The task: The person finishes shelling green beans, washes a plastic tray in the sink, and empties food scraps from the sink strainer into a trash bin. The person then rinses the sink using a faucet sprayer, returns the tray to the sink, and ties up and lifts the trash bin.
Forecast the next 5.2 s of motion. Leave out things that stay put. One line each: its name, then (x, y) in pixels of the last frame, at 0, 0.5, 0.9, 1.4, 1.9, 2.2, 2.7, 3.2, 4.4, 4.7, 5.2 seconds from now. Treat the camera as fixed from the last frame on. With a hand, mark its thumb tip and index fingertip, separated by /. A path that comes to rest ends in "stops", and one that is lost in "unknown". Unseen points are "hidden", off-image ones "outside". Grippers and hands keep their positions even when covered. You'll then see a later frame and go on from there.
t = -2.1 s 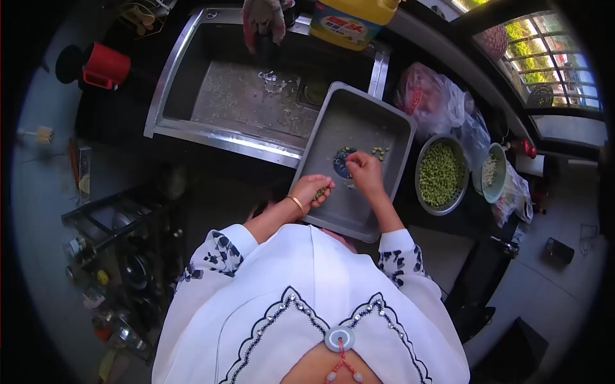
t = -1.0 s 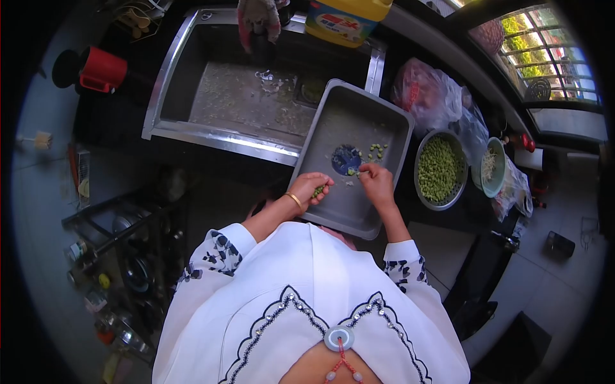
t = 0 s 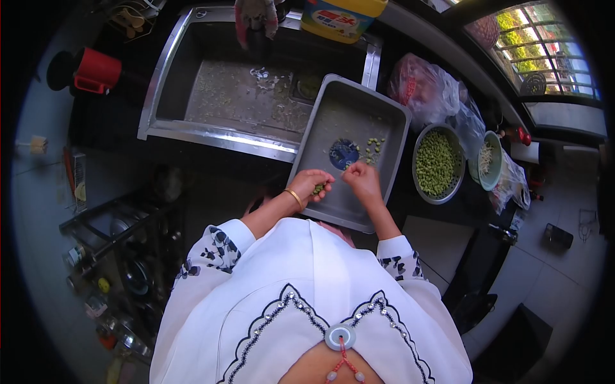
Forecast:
right hand: (344, 176)/(347, 176) (349, 167)/(352, 167) (335, 175)/(336, 177) (360, 148)/(362, 147) (352, 156)/(356, 156) (343, 167)/(342, 165) (372, 149)/(368, 147) (362, 177)/(359, 175) (344, 180)/(344, 177) (345, 183)/(345, 180) (357, 188)/(358, 188)

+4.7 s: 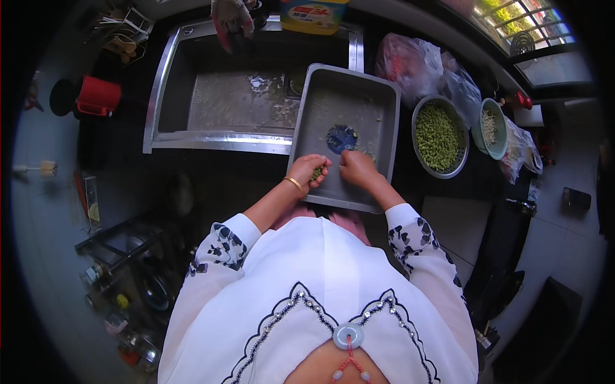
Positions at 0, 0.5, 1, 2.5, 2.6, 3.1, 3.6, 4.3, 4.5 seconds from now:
handful of green beans: (316, 173) (321, 179) (318, 179) (314, 180) (313, 182) (313, 180) (310, 182) stops
left hand: (324, 157)/(328, 164) (331, 164)/(333, 172) (328, 166)/(330, 172) (321, 166)/(324, 174) stops
right hand: (345, 167)/(345, 164) (358, 170)/(359, 169) (350, 171)/(353, 170) (323, 180)/(327, 178) (336, 175)/(336, 173) (356, 161)/(356, 158) (349, 168)/(352, 168) (348, 168)/(348, 168) (346, 168)/(347, 168)

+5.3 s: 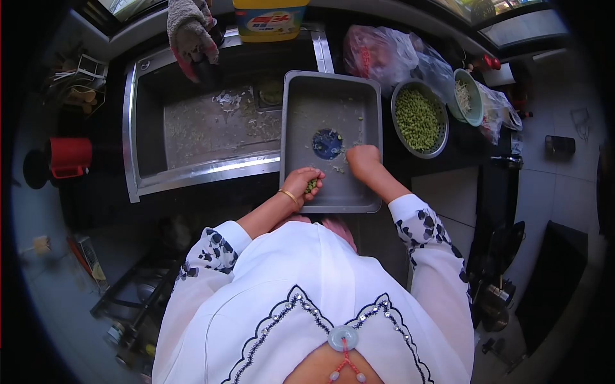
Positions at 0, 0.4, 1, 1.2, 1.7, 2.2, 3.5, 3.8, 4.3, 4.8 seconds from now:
right hand: (356, 161)/(353, 159) (353, 171)/(352, 171) (326, 184)/(331, 181) (324, 189)/(331, 186) (341, 182)/(345, 179) (337, 140)/(340, 139) (343, 105)/(351, 106) (319, 128)/(324, 130) (349, 133)/(348, 131) (334, 146)/(334, 143)

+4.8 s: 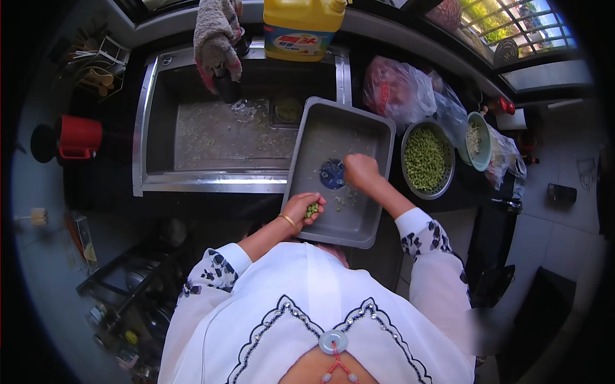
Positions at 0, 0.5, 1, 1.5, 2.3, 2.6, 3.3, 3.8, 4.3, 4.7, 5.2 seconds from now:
gray plastic tray with blue drain: (337, 172) (337, 172) (337, 172) (337, 172) (337, 172) (342, 175) (343, 167) (339, 178) (275, 165) (239, 146) (218, 142)
handful of green beans: (312, 209) (313, 212) (317, 217) (317, 217) (320, 207) (404, 175) hidden hidden hidden hidden hidden
left hand: (318, 194)/(322, 204) (320, 196)/(324, 206) (325, 200)/(328, 211) (325, 202)/(327, 211) (325, 192)/(328, 197) (413, 162)/(414, 166) (451, 158)/(458, 150) (351, 165)/(359, 137) (195, 208)/(194, 196) (213, 184)/(211, 183) (188, 178)/(183, 166)
right hand: (348, 171)/(349, 168) (349, 185)/(340, 191) (346, 209)/(340, 205) (340, 195)/(339, 190) (379, 198)/(389, 184) (372, 213)/(375, 198) (376, 211)/(379, 197) (375, 206)/(377, 191) (320, 194)/(321, 181) (268, 177)/(275, 165) (275, 94)/(272, 93)

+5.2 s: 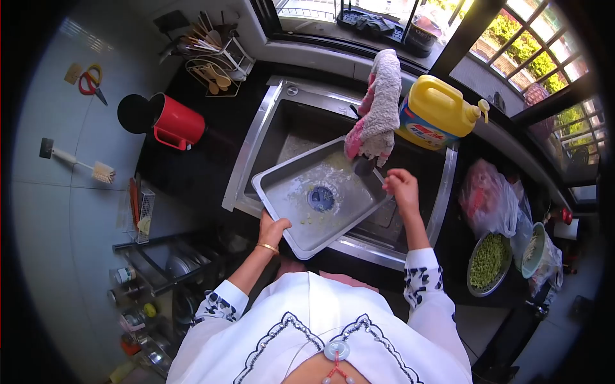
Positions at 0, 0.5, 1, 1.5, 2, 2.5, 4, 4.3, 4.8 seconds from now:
gray plastic tray with blue drain: (322, 196) (330, 196) (351, 200) (351, 188) (355, 197) (351, 197) (344, 195) (330, 192) (313, 165)
dark faucet sprayer: (364, 165) (364, 165) (351, 165) (368, 185) (350, 165) (358, 171) (370, 165) stops
left hand: (286, 223)/(281, 206) (293, 213)/(287, 193) (320, 207)/(310, 188) (330, 195)/(324, 178) (327, 201)/(320, 183) (324, 202)/(314, 182) (318, 201)/(305, 182) (305, 199)/(284, 177) (309, 177)/(292, 150)
right hand: (391, 177)/(387, 173) (361, 130)/(361, 118) (358, 164)/(366, 148) (371, 174)/(374, 164) (359, 161)/(364, 151) (364, 164)/(371, 154) (371, 123)/(366, 117) (360, 235)/(356, 209) (327, 215)/(327, 207)

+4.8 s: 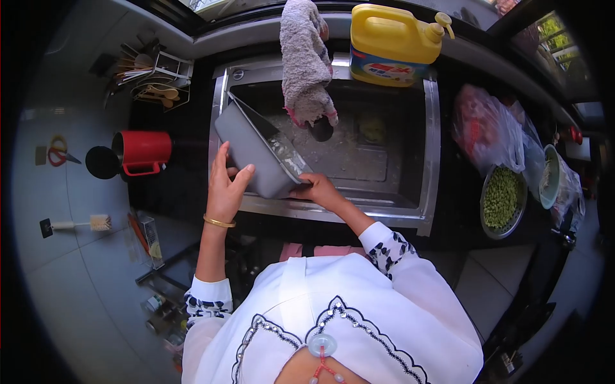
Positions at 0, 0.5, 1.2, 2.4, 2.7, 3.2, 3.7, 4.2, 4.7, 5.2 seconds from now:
gray plastic tray with blue drain: (262, 149) (264, 126) (253, 171) (345, 165) (365, 160) (367, 148) (387, 153) (328, 147) (284, 157) (255, 164)
left hand: (250, 169)/(227, 146) (245, 171)/(224, 138) (205, 199)/(199, 191) (301, 185)/(300, 166) (315, 178)/(313, 161) (312, 165)/(316, 154) (334, 148)/(328, 140) (280, 172)/(282, 156) (259, 196)/(244, 176) (235, 204)/(207, 180)
right hand: (292, 197)/(291, 188) (295, 181)/(292, 176) (286, 212)/(287, 204) (334, 127)/(332, 126) (308, 144)/(304, 147) (425, 155)/(425, 137) (445, 171)/(449, 154) (385, 149)/(385, 139) (313, 89)/(310, 85) (341, 135)/(340, 132)

